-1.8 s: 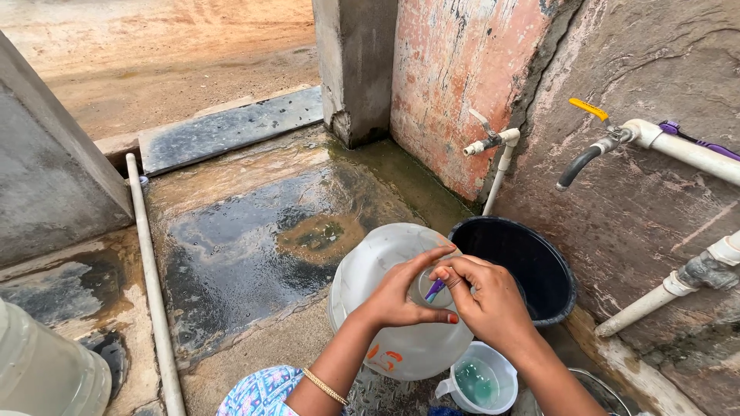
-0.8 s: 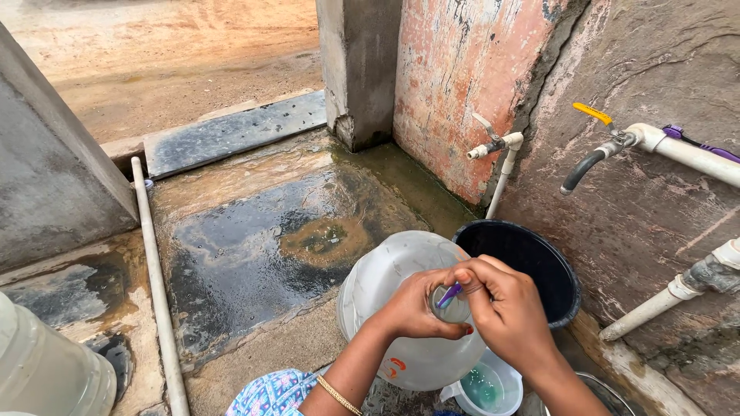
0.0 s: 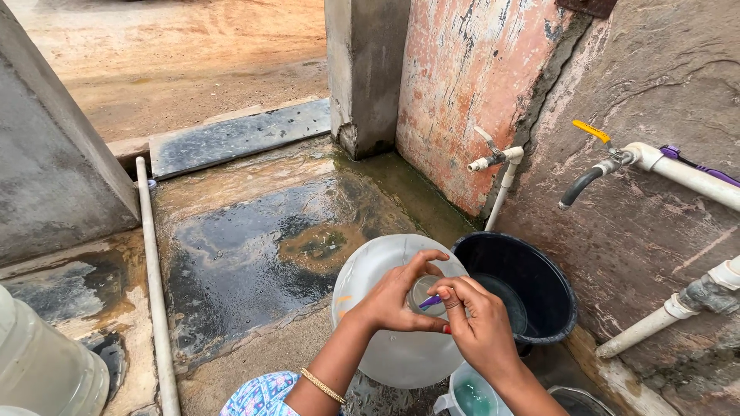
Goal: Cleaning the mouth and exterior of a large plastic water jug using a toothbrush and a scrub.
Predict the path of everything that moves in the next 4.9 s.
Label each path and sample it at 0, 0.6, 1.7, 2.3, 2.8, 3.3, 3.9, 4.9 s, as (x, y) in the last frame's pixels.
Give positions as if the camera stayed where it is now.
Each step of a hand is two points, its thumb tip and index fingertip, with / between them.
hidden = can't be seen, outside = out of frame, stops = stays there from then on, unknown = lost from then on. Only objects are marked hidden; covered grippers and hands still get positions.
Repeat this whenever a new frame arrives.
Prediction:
large translucent plastic water jug with orange markings: (407, 311) (414, 317) (392, 321) (402, 312) (408, 314) (423, 315) (419, 321) (416, 319)
purple and light blue toothbrush: (430, 302) (434, 313) (442, 293) (436, 299) (448, 298) (445, 301) (453, 311) (442, 314)
left hand: (448, 329)/(450, 268) (460, 331)/(455, 299) (448, 318)/(443, 282) (452, 317)/(434, 274) (452, 317)/(434, 273) (469, 324)/(468, 280) (472, 337)/(471, 305) (463, 334)/(467, 289)
right hand: (442, 287)/(435, 293) (442, 294)/(440, 308) (466, 270)/(450, 280) (453, 290)/(445, 287) (467, 273)/(458, 278) (452, 280)/(448, 282) (473, 295)/(465, 296) (443, 305)/(443, 304)

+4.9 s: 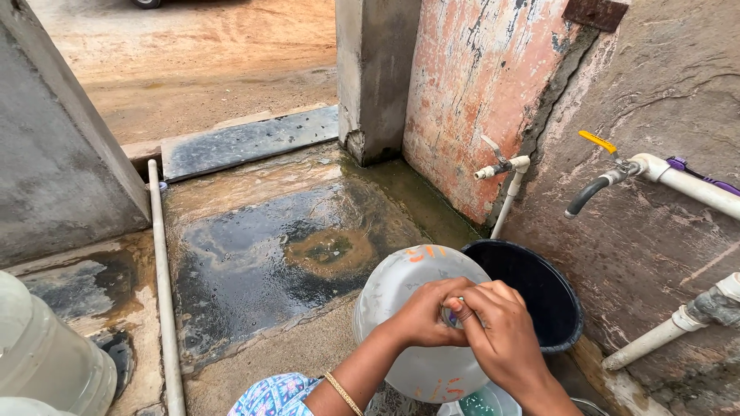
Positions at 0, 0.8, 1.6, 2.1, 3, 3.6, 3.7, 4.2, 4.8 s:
large translucent plastic water jug with orange markings: (427, 322) (428, 319) (434, 330) (427, 321) (430, 323) (424, 319) (423, 317) (409, 316) (411, 318)
purple and light blue toothbrush: (452, 317) (457, 306) (470, 314) (454, 312) (471, 306) (456, 306) (461, 305) (442, 299) (445, 304)
left hand: (473, 338)/(477, 293) (466, 327)/(461, 285) (480, 352)/(480, 310) (476, 338)/(470, 300) (472, 349)/(473, 310) (463, 332)/(464, 295) (462, 331)/(460, 293) (438, 324)/(442, 278) (467, 327)/(462, 290)
right hand: (453, 308)/(454, 307) (460, 290)/(456, 291) (493, 282)/(480, 292) (461, 296)/(459, 295) (498, 275)/(485, 282) (467, 295)/(459, 292) (487, 284)/(474, 283) (450, 279)/(445, 283) (461, 278)/(457, 278)

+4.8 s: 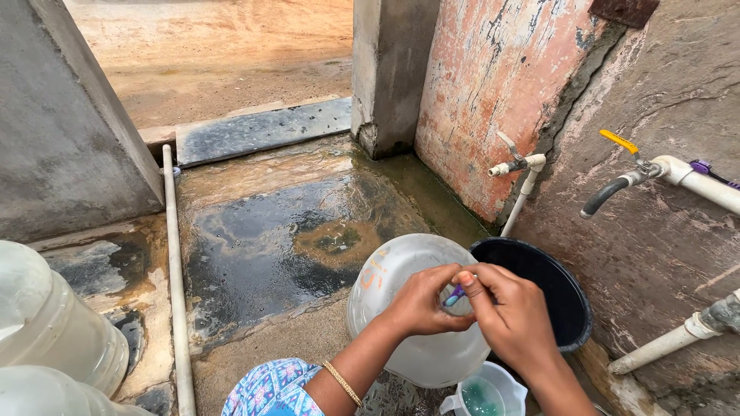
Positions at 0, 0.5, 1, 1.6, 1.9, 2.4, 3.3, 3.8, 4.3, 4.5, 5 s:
large translucent plastic water jug with orange markings: (419, 310) (422, 312) (419, 312) (423, 314) (423, 309) (425, 315) (432, 312) stops
purple and light blue toothbrush: (454, 296) (452, 298) (445, 297) (452, 304) (468, 300) (449, 305) (455, 295) (479, 294) (468, 295) (478, 297) (482, 292)
left hand: (475, 321)/(471, 284) (474, 323)/(476, 280) (455, 320)/(464, 279) (472, 324)/(467, 298) (469, 320)/(462, 293) (468, 330)/(470, 300) (481, 322)/(482, 276) (476, 324)/(477, 293) (479, 327)/(479, 294) (477, 324)/(479, 293) (481, 329)/(474, 289)
right hand: (473, 271)/(468, 270) (459, 282)/(455, 281) (455, 279)/(447, 285) (467, 279)/(460, 280) (496, 277)/(481, 283) (460, 283)/(455, 288) (464, 278)/(459, 282) (503, 271)/(483, 277) (494, 267)/(480, 271) (504, 273)/(487, 279) (512, 262)/(495, 266)

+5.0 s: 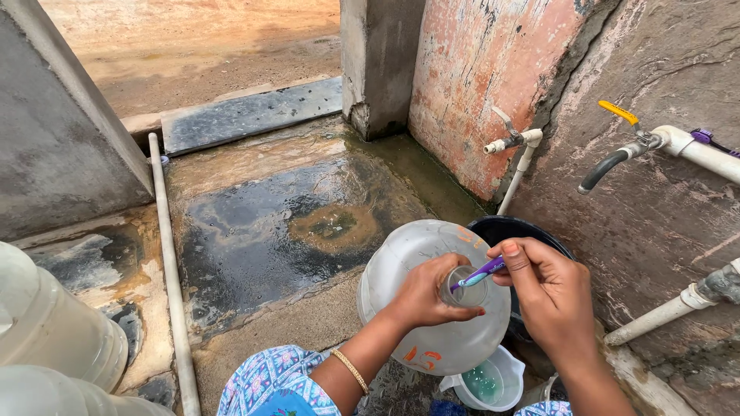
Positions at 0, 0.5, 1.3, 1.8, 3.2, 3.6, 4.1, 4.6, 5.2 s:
large translucent plastic water jug with orange markings: (434, 297) (420, 303) (418, 303) (420, 303) (435, 303) stops
purple and light blue toothbrush: (478, 276) (450, 289) (454, 291) (449, 290) (474, 283) (458, 281) (466, 276) (487, 270) (467, 277)
left hand: (478, 313)/(470, 273) (469, 339)/(479, 271) (463, 326)/(470, 285) (466, 323)/(466, 278) (481, 309)/(468, 274) (467, 291)/(455, 259) (479, 307)/(472, 267) (482, 310)/(464, 277) (467, 309)/(462, 262)
right hand: (506, 244)/(490, 249) (464, 264)/(455, 265) (476, 265)/(468, 267) (453, 272)/(450, 270) (510, 253)/(491, 255) (471, 260)/(463, 259) (483, 256)/(469, 260) (522, 242)/(504, 244) (494, 250)/(481, 254)

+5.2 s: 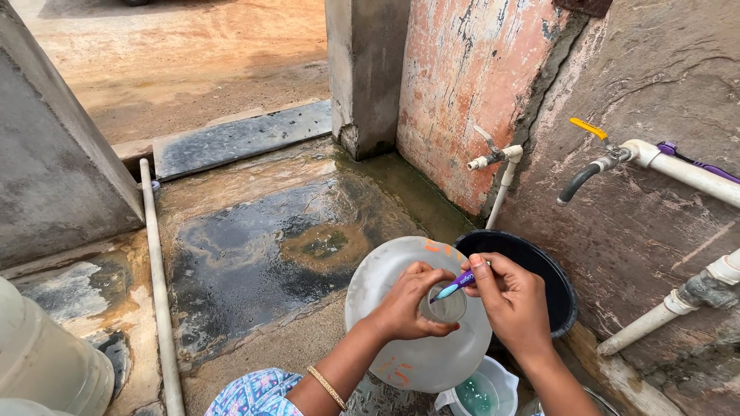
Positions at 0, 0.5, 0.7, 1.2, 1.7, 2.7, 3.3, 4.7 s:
purple and light blue toothbrush: (452, 287) (464, 278) (442, 286) (436, 293) (440, 293) (443, 296) (462, 286) (450, 294)
left hand: (454, 319)/(449, 272) (462, 311)/(448, 276) (463, 307)/(448, 278) (457, 303)/(443, 274) (460, 318)/(444, 278) (464, 320)/(448, 280) (469, 322)/(455, 289) (460, 321)/(453, 287)
right hand: (477, 260)/(466, 264) (506, 251)/(488, 251) (452, 268)/(447, 267) (440, 277)/(437, 271) (447, 275)/(441, 273) (454, 278)/(451, 275) (483, 260)/(469, 260) (487, 264)/(472, 266)

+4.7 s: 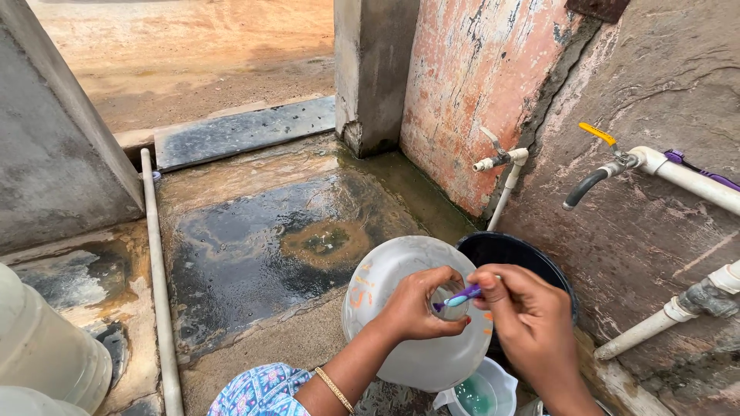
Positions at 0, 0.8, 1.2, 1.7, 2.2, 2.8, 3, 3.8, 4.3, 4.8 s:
large translucent plastic water jug with orange markings: (417, 312) (426, 312) (426, 313) (424, 312) (425, 313) (425, 312) (428, 312) (429, 313) (429, 313) (442, 319)
purple and light blue toothbrush: (459, 298) (448, 290) (456, 292) (467, 300) (445, 303) (469, 303) (453, 306) (460, 311) (553, 353) (622, 383)
left hand: (466, 325)/(460, 291) (467, 310)/(463, 277) (465, 305)/(457, 281) (466, 309)/(456, 280) (468, 312)/(462, 281) (469, 313)/(465, 281) (469, 310)/(464, 274) (472, 318)/(462, 285) (467, 318)/(462, 281) (461, 329)/(455, 292)
right hand: (497, 270)/(481, 271) (457, 275)/(447, 274) (459, 281)/(456, 280) (493, 280)/(478, 280) (461, 283)/(455, 284) (509, 269)/(494, 286) (458, 296)/(460, 299) (460, 309)/(469, 321) (460, 318)/(468, 331) (618, 355)/(603, 365)

